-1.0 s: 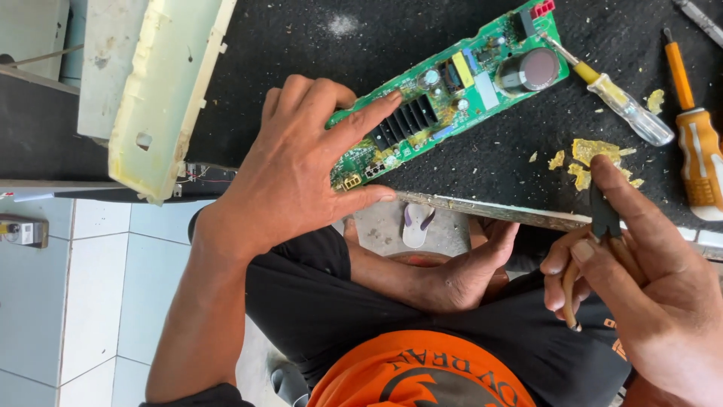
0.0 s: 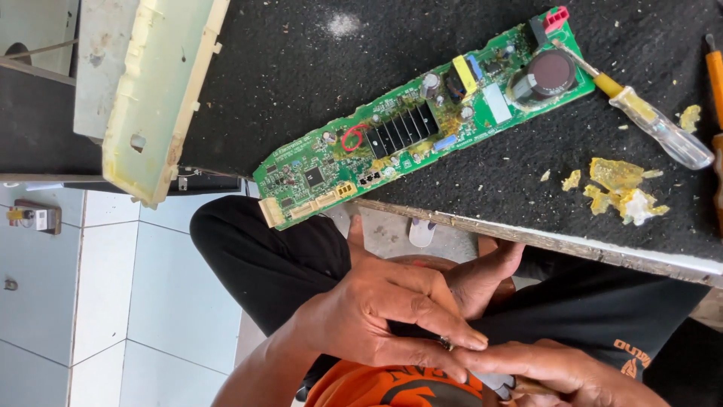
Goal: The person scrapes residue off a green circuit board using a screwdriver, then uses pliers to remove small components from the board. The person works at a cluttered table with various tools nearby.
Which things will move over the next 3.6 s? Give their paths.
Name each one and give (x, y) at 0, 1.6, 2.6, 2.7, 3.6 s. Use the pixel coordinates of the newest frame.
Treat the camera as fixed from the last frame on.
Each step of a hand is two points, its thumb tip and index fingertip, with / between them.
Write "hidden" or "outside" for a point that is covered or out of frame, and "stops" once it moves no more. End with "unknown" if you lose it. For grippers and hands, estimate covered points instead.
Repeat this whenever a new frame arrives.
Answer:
brown-handled long-nose pliers: (497, 382) hidden outside stops
left hand: (461, 374)/(480, 337) (530, 241)/(540, 204) (367, 216)/(351, 197) (392, 198)/(341, 151) (373, 190)/(371, 112)

